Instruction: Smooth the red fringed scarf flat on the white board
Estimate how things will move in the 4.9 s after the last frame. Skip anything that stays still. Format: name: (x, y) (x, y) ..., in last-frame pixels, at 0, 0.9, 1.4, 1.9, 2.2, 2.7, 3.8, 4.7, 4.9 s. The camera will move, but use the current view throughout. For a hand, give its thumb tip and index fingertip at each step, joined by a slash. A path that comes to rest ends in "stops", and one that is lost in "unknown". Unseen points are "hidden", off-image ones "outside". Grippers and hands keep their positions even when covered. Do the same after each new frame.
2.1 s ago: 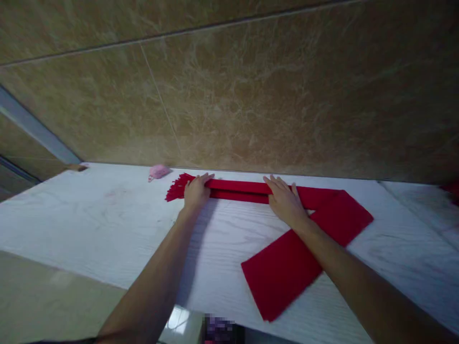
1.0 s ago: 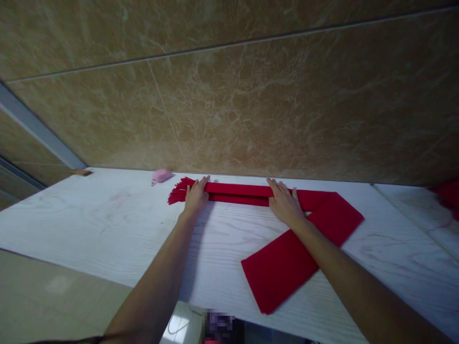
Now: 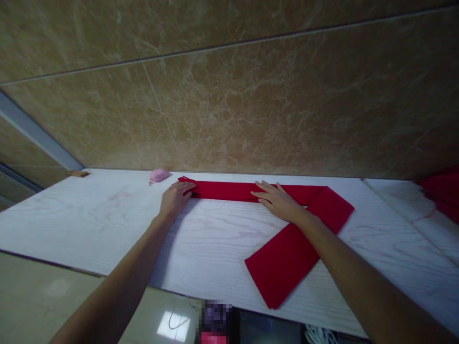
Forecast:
left hand: (189, 191)/(197, 186) (167, 193)/(172, 179) (189, 176)/(204, 166) (234, 186)/(236, 181) (216, 187)/(214, 180) (209, 180)/(206, 174) (218, 191)/(215, 181) (191, 182)/(190, 175) (213, 183)/(212, 176)
right hand: (261, 199)/(249, 193) (261, 191)/(255, 184) (264, 194)/(262, 184) stops

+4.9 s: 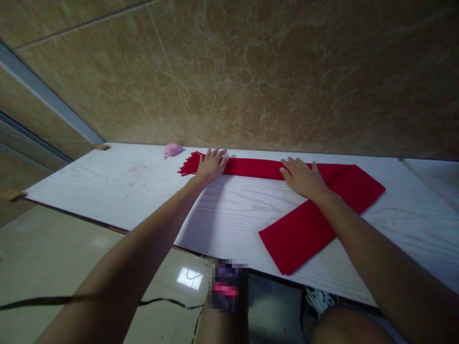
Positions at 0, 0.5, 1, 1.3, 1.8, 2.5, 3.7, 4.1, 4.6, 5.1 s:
right hand: (281, 169)/(280, 160) (280, 169)/(279, 160) (281, 169)/(281, 160) (281, 169)/(281, 160) (279, 168)/(280, 160) (281, 169)/(280, 160) (280, 169)/(280, 160) (270, 171)/(274, 157) (265, 177)/(264, 164) (266, 177)/(265, 164)

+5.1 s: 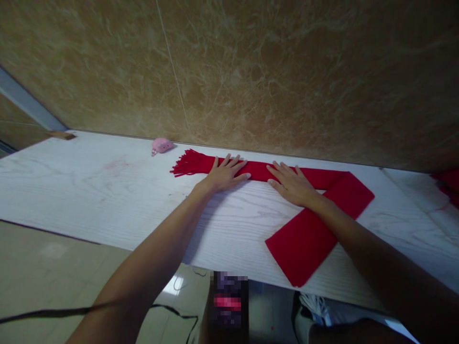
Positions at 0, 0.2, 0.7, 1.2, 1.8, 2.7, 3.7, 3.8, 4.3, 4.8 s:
right hand: (267, 181)/(265, 168) (267, 181)/(265, 168) (268, 180)/(266, 168) (268, 181)/(266, 167) (268, 181)/(265, 167) (266, 180)/(263, 171) (253, 174)/(250, 176) stops

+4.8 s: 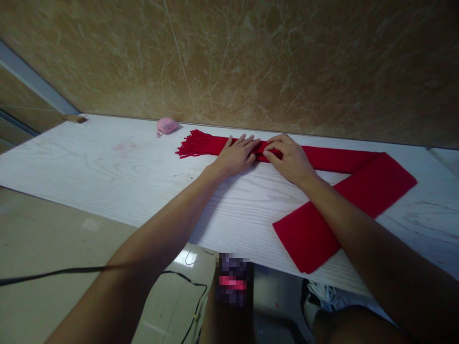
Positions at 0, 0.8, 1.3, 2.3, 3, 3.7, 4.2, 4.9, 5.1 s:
red fringed scarf: (339, 161) (338, 161) (338, 161) (337, 159) (340, 159) (339, 158) (340, 159) (347, 159) (349, 159)
left hand: (252, 155)/(259, 140) (249, 156)/(260, 142) (248, 155)/(256, 140) (211, 149)/(226, 137) (209, 147)/(223, 140) (207, 147)/(221, 142) (205, 149)/(217, 141) (209, 146)/(215, 138) (243, 135)/(246, 123)
right hand: (265, 152)/(262, 154) (274, 156)/(273, 140) (274, 158)/(274, 140) (286, 159)/(278, 139) (287, 156)/(270, 142) (286, 158)/(264, 144) (292, 162)/(273, 146) (312, 137)/(300, 131) (295, 145)/(291, 134)

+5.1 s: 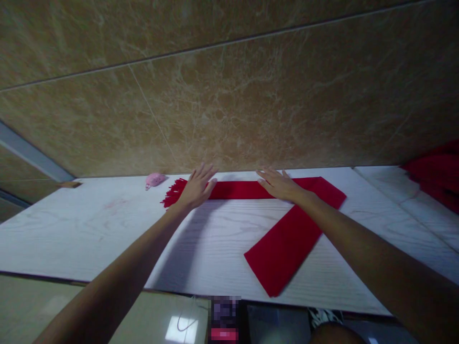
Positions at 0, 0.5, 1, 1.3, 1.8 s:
left hand: (215, 182)/(219, 171) (242, 192)/(241, 181) unknown

